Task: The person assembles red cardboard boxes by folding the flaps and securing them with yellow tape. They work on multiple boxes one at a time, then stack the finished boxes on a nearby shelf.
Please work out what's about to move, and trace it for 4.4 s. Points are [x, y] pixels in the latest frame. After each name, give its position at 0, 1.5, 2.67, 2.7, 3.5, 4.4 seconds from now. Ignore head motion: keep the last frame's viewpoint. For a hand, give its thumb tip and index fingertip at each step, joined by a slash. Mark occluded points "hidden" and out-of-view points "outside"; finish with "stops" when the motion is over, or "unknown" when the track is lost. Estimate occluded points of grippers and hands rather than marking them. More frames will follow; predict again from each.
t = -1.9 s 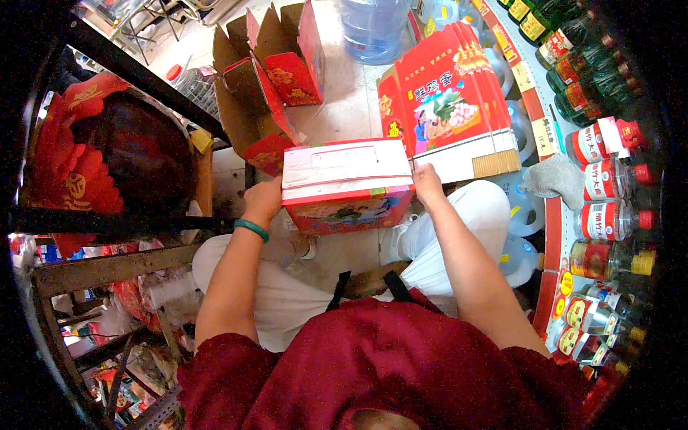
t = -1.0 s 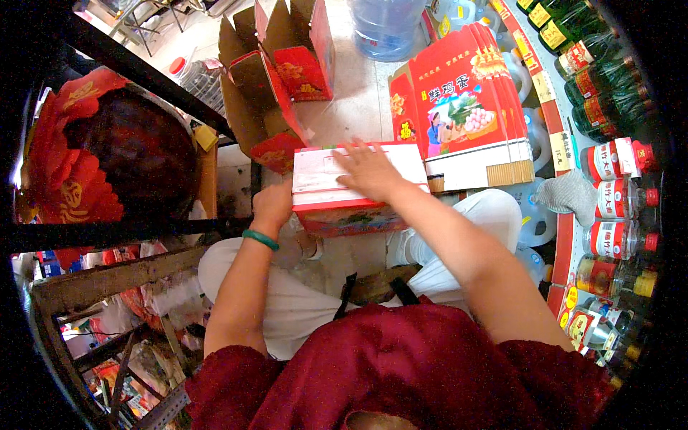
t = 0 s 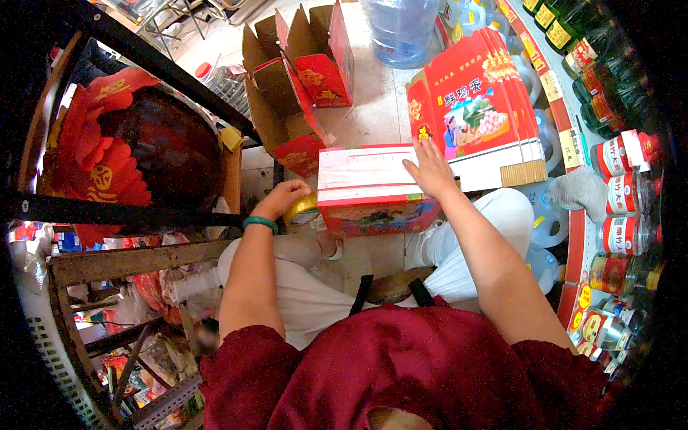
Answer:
red cardboard box with white bottom: [376, 188] [387, 161] [405, 164] [407, 164] [417, 158] [411, 162]
yellow tape roll: [302, 209] [365, 242] [416, 250] [417, 250] [415, 233] [427, 232]
left hand: [309, 192]/[309, 195] [366, 223]/[366, 223] [415, 227]/[417, 228] [416, 228]/[418, 228] [415, 214]/[418, 213] [430, 214]/[431, 216]
right hand: [406, 162]/[417, 138] [391, 109]/[400, 90] [411, 176]/[418, 148] [412, 175]/[420, 147] [413, 174]/[420, 145] [582, 133]/[581, 137]

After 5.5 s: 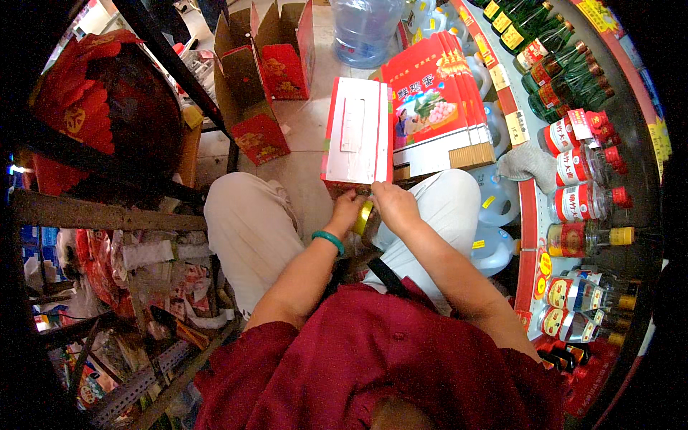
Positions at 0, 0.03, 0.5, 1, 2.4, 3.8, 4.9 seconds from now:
red cardboard box with white bottom: [358, 134] [358, 134] [358, 134] [358, 134] [358, 134] [361, 136] [319, 146]
yellow tape roll: [363, 217] [363, 217] [368, 217] [364, 216] [357, 214] [314, 193] [283, 193]
small teal utility knife: [371, 190] [370, 190] [373, 194] hidden [530, 124] stops
left hand: [365, 196]/[366, 198] [365, 196]/[366, 199] [369, 199]/[371, 202] [366, 199]/[368, 201] [359, 196]/[363, 199] [305, 174]/[308, 178] [274, 175]/[276, 176]
right hand: [375, 199]/[380, 193] [375, 199]/[380, 193] [377, 198]/[384, 195] [380, 197]/[385, 194] [488, 100]/[491, 93] [368, 190]/[359, 160] [371, 176]/[369, 179]

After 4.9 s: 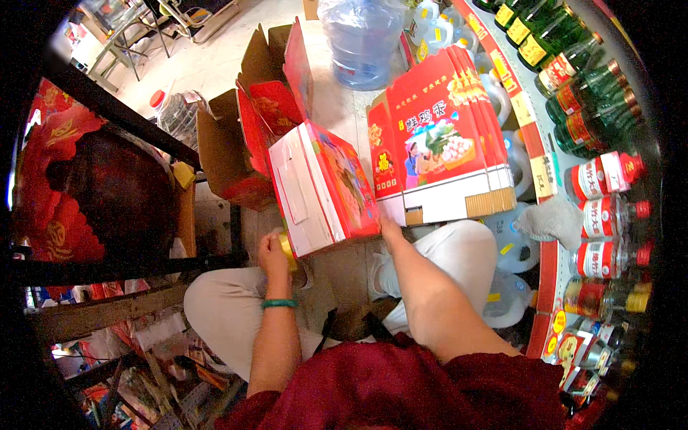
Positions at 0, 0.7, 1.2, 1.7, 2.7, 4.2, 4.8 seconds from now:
red cardboard box with white bottom: [323, 188] [333, 194] [357, 184] [326, 185] [320, 241] [324, 294] [345, 289]
yellow tape roll: [287, 250] [291, 247] [314, 241] [311, 241] [292, 258] [280, 257] [288, 252]
left hand: [275, 233]/[278, 233] [279, 234]/[284, 234] [308, 229]/[311, 226] [303, 223]/[306, 222] [277, 238]/[284, 236] [266, 240]/[272, 236] [274, 237]/[279, 233]
right hand: [380, 214]/[379, 216] [383, 211]/[377, 216] [382, 202]/[365, 207] [400, 174]/[375, 177] [360, 302]/[345, 270] [355, 239]/[373, 191] [379, 235]/[379, 210]

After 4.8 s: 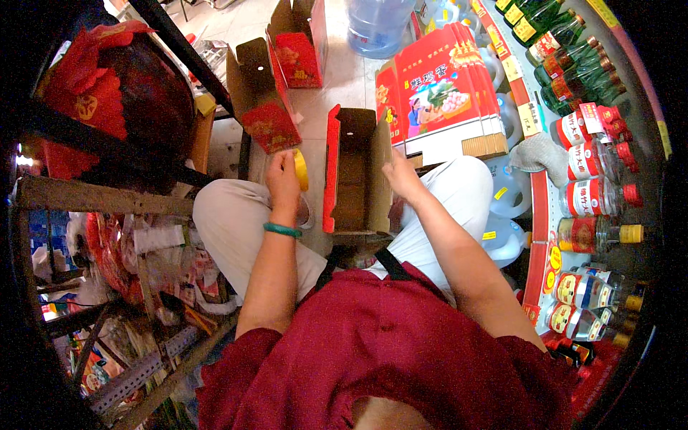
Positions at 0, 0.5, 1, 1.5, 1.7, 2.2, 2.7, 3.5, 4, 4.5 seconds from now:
red cardboard box with white bottom: [360, 172] [349, 168] [349, 168] [349, 168] [349, 168] [349, 168] [349, 168] [349, 168] [345, 166] [343, 165]
yellow tape roll: [300, 170] [300, 173] [299, 171] [307, 182] [307, 181] [319, 192] [317, 203] [280, 185] [291, 172] [305, 166]
left hand: [289, 153]/[294, 153] [291, 154]/[294, 156] [297, 161]/[302, 161] [307, 172]/[310, 167] [304, 175]/[310, 168] [326, 193]/[315, 161] [320, 191]/[318, 172] [271, 168]/[275, 169] [330, 164]/[297, 156] [323, 164]/[303, 159]
right hand: [385, 165]/[387, 144] [353, 168]/[351, 149] [315, 166]/[316, 151] [322, 174]/[329, 167] [318, 175]/[326, 166] [328, 178]/[334, 172] [330, 172]/[336, 163] [356, 175]/[359, 165] [335, 207]/[324, 183] [357, 163]/[371, 154]

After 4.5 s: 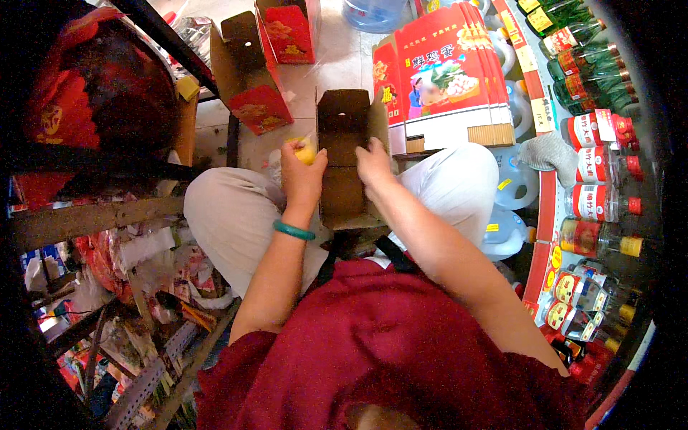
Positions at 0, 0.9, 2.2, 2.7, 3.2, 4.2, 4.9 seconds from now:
red cardboard box with white bottom: [350, 161] [357, 154] [353, 155] [365, 88] [338, 14] [335, 21] [335, 21]
yellow tape roll: [302, 154] [291, 164] [300, 153] [288, 158] [317, 160] [331, 163] [330, 167]
left hand: [322, 151]/[300, 145] [316, 175]/[289, 166] [326, 154]/[302, 149] [300, 155]/[291, 154] [329, 162]/[319, 158] [333, 156]/[332, 157] [333, 158]/[329, 157]
right hand: [358, 149]/[372, 139] [338, 174]/[341, 169] [375, 164]/[390, 142] [396, 87]/[397, 94] [353, 10]/[366, 10] [483, 112]/[491, 113] [476, 116]/[487, 118]

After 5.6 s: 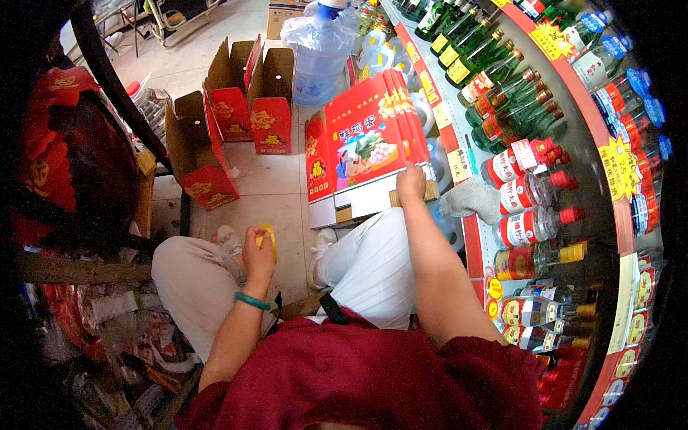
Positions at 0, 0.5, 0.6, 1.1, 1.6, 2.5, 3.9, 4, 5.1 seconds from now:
yellow tape roll: [265, 243] [270, 242] [271, 243] [276, 242] [266, 239] [295, 225] [265, 181] [259, 180] [229, 224]
red printed folding carton: [360, 150] [358, 150] [356, 150] [346, 148] [336, 151] [324, 182] [298, 194] [298, 194] [286, 226]
left hand: [266, 234]/[262, 231] [271, 235]/[267, 233] [274, 234]/[269, 232] [276, 234]/[273, 232] [268, 229]/[263, 228] [326, 246]/[298, 216] [292, 183]/[266, 174] [287, 183]/[259, 173] [242, 228]/[225, 215]
right hand: [402, 172]/[407, 168] [402, 158]/[411, 158] [398, 158]/[408, 157] [377, 161]/[383, 154] [363, 186]/[363, 177] [337, 154]/[336, 166] [311, 176]/[316, 146] [315, 176]/[319, 148] [342, 154]/[340, 147]

